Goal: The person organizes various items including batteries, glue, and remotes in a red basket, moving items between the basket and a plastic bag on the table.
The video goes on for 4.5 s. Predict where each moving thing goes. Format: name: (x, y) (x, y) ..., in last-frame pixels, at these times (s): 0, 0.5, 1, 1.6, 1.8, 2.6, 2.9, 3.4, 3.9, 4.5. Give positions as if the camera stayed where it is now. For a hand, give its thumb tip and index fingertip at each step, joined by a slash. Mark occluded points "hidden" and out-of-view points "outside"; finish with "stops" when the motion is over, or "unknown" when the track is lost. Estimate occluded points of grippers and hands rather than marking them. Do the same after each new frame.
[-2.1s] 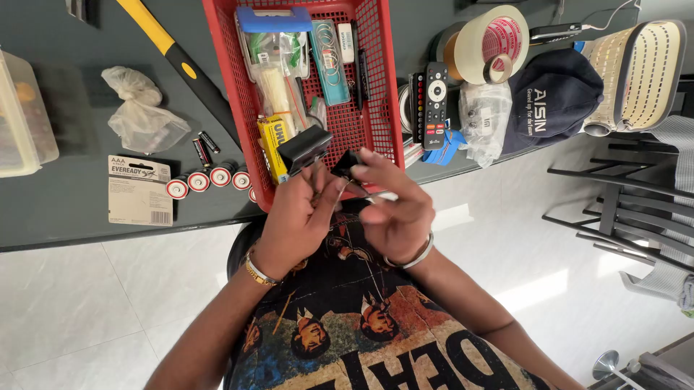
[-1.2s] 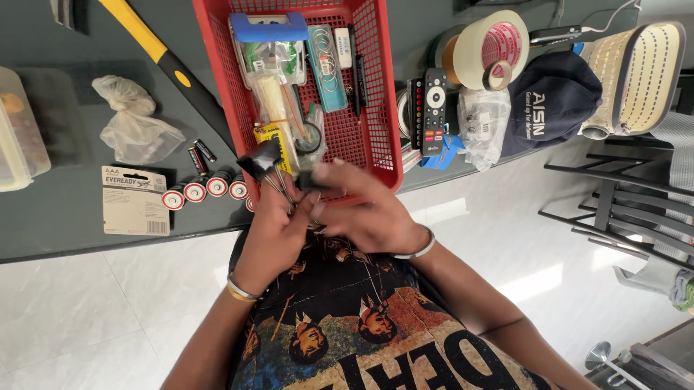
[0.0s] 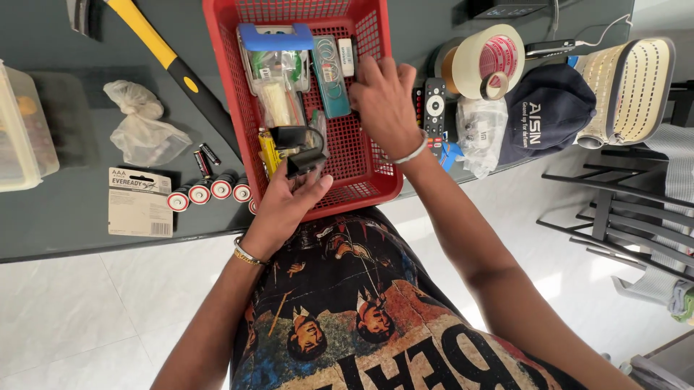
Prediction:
large black binder clip: (288, 136) (319, 133) (321, 150) (315, 144) (327, 154) (334, 152) (320, 144) (291, 129) (287, 121) (283, 120)
large black binder clip: (307, 163) (307, 161) (315, 181) (309, 171) (321, 181) (327, 179) (313, 170) (289, 154) (287, 141) (278, 142)
left hand: (328, 178)/(321, 158) (352, 179)/(349, 162) (337, 179)/(328, 169) (331, 178)/(336, 181) (338, 188)/(339, 182) (333, 186)/(324, 186) (324, 177)/(326, 179) (301, 160)/(302, 159) (301, 148)/(301, 152) (299, 148)/(300, 149)
right hand: (355, 100)/(356, 102) (363, 174)/(365, 167) (350, 179)/(360, 177) (355, 175)/(352, 161) (354, 178)/(346, 164) (343, 173)/(343, 165) (335, 163)/(333, 151) (330, 103)/(325, 61) (334, 97)/(322, 59) (339, 108)/(335, 85)

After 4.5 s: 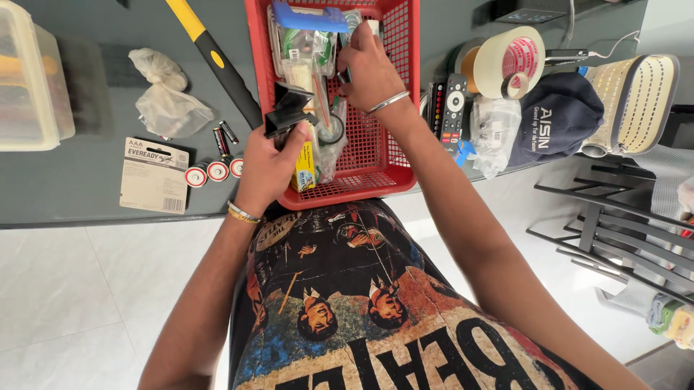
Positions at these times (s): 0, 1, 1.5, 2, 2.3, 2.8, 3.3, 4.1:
large black binder clip: (291, 97) (174, 184) (218, 160) (209, 163) (242, 156) (229, 147) (239, 135) (291, 131)
large black binder clip: (284, 120) (184, 211) (224, 185) (213, 191) (243, 184) (234, 177) (245, 166) (285, 158)
small black binder clip: hidden (211, 187) (246, 170) (241, 176) (271, 169) (264, 157) (271, 149) (319, 158)
clear zip bag with green seal: (331, 141) (331, 141) (331, 141) (331, 141) (331, 141) (311, 140) (339, 163) (313, 185)
teal patterned box: (348, 46) (327, 61) stops
small black battery: hidden (246, 134) (234, 114) (189, 136) stops
left hand: (305, 127)/(305, 130) (208, 194)/(222, 206) (242, 179)/(254, 189) (235, 184)/(246, 193) (264, 178)/(272, 179) (259, 169)/(267, 174) (267, 161)/(272, 168) (308, 165)/(315, 180)
right hand: (345, 93)/(344, 69) (277, 114)/(280, 104) (267, 82)/(271, 83) (306, 85)/(309, 84) (348, 126)/(352, 108) (327, 135)/(333, 129) (366, 146)/(378, 136) (342, 145)/(349, 115)

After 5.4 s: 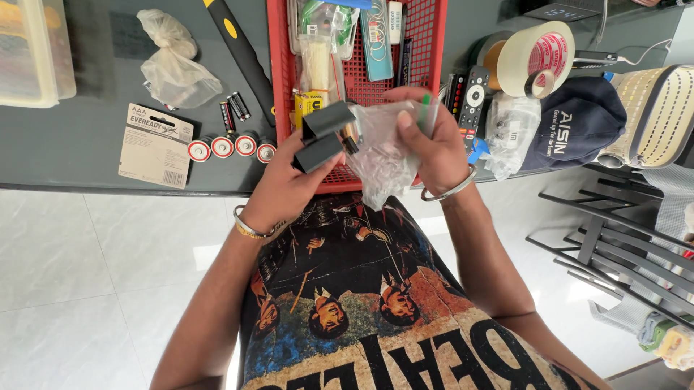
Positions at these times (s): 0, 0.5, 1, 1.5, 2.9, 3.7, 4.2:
large black binder clip: (327, 119) (309, 116) (221, 126) (202, 114) (310, 128) (316, 130) (323, 127)
large black binder clip: (319, 153) (304, 150) (228, 160) (211, 146) (310, 156) (315, 157) (320, 154)
small black binder clip: (350, 145) (335, 144) (262, 141) (244, 128) (334, 146) (340, 148) (347, 147)
clear zip bag with green seal: (385, 149) (389, 152) (324, 91) (303, 61) (268, 66) stops
teal patterned box: (376, 40) (376, 40) (376, 40) (376, 40) (376, 40) (376, 40) (398, 34)
slim purple case: (406, 62) (406, 62) (406, 62) (406, 62) (427, 74) (424, 43) (430, 17)
left hand: (336, 158)/(338, 147) (323, 155)/(327, 155) (256, 152)/(267, 166) (236, 137)/(250, 151) (332, 152)/(334, 165) (337, 156)/(337, 168) (344, 156)/(344, 165)
right hand: (399, 126)/(394, 106) (384, 132)/(383, 131) (303, 48)/(315, 55) (291, 27)/(304, 4) (406, 115)/(419, 74) (412, 69)/(422, 12) (386, 81)/(383, 36)

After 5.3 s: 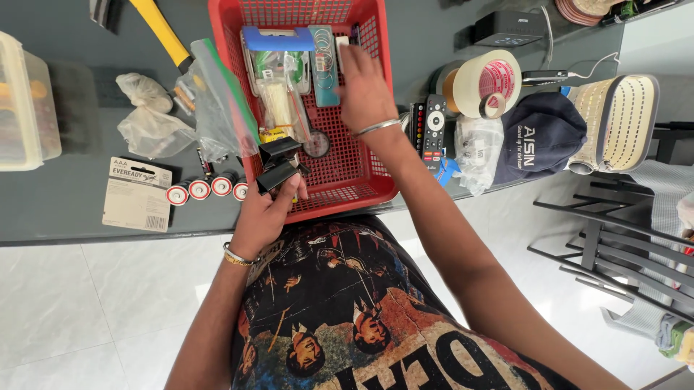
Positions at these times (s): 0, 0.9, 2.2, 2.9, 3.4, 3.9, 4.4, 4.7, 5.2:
large black binder clip: (280, 151) (282, 150) (259, 131) (262, 111) (279, 127) (273, 124) (271, 119) (275, 120) (277, 121)
large black binder clip: (278, 177) (279, 177) (260, 162) (261, 142) (279, 157) (273, 154) stops
small black binder clip: (304, 170) (305, 171) (288, 149) (290, 126) (301, 135) stops
white eraser: (343, 50) (338, 43) (320, 22) (266, 21) stops
slim purple case: (356, 36) (356, 36) (356, 36) (356, 36) (356, 36) (356, 36) (352, 52) (351, 49) (349, 47)
left hand: (298, 178)/(302, 190) (299, 180)/(303, 192) (283, 163)/(288, 171) (283, 139)/(287, 149) (293, 152)/(294, 151) stops
right hand: (342, 91)/(342, 46) (342, 63)/(341, 24) (335, 37)/(329, 17) outside (344, 98)/(342, 43) (339, 94)/(344, 40) (363, 124)/(357, 58) (361, 114)/(355, 69) (352, 101)/(348, 69)

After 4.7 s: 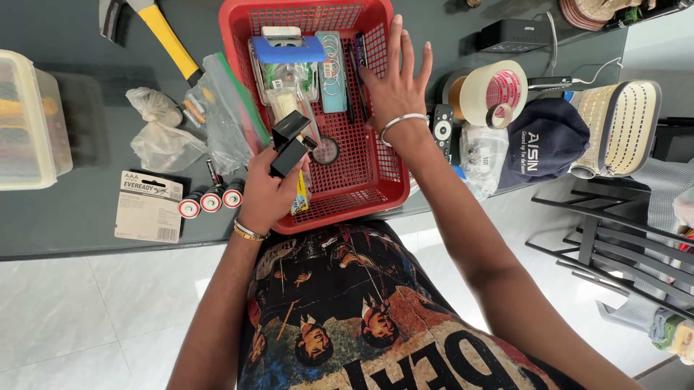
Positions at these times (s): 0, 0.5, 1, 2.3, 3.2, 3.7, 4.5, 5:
large black binder clip: (291, 127) (293, 128) (295, 129) (297, 131) (280, 119) (321, 158) (344, 128) (361, 39)
large black binder clip: (288, 157) (289, 157) (291, 157) (292, 160) (275, 145) (309, 181) (320, 166) (309, 157)
small black binder clip: (310, 143) (311, 142) (312, 144) (313, 146) (302, 136) (334, 175) (348, 173) (337, 156)
slim purple case: (361, 55) (360, 53) (356, 60) (350, 56) (354, 69) stops
left hand: (302, 157)/(303, 159) (303, 158)/(304, 157) (305, 156)/(304, 163) (305, 159)/(303, 164) (298, 148)/(301, 161) (325, 188)/(328, 185) (341, 176)/(340, 191) (329, 165)/(333, 176)
right hand: (371, 119)/(366, 75) (363, 106)/(359, 74) (370, 85)/(364, 62) (352, 112)/(350, 63) (345, 115)/(354, 65) (332, 186)/(332, 176) (354, 129)/(346, 110) (368, 32)/(369, 21)

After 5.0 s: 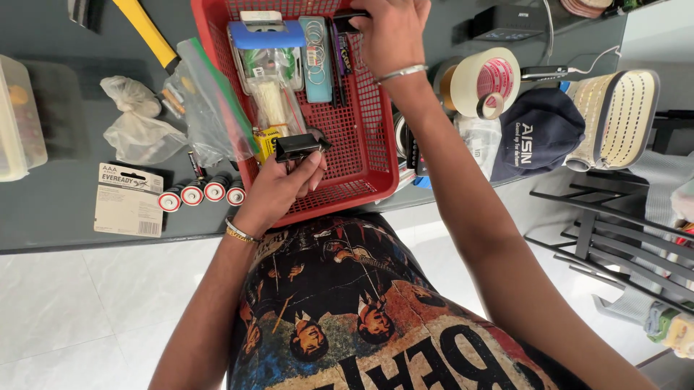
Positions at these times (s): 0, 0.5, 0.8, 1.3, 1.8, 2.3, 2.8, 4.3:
large black binder clip: (349, 22) (338, 26) (337, 26) (336, 34) (333, 28) (335, 26) stops
large black binder clip: (296, 146) (296, 149) (297, 150) (296, 152) (296, 154) (294, 153) (289, 142) (325, 26)
right hand: (357, 15)/(357, 3) (347, 13)/(353, 10) (343, 8)/(349, 8) (344, 30)/(341, 20) (331, 37)/(333, 14) (333, 29)/outside (308, 145)/(294, 127) (336, 24)/(332, 8)

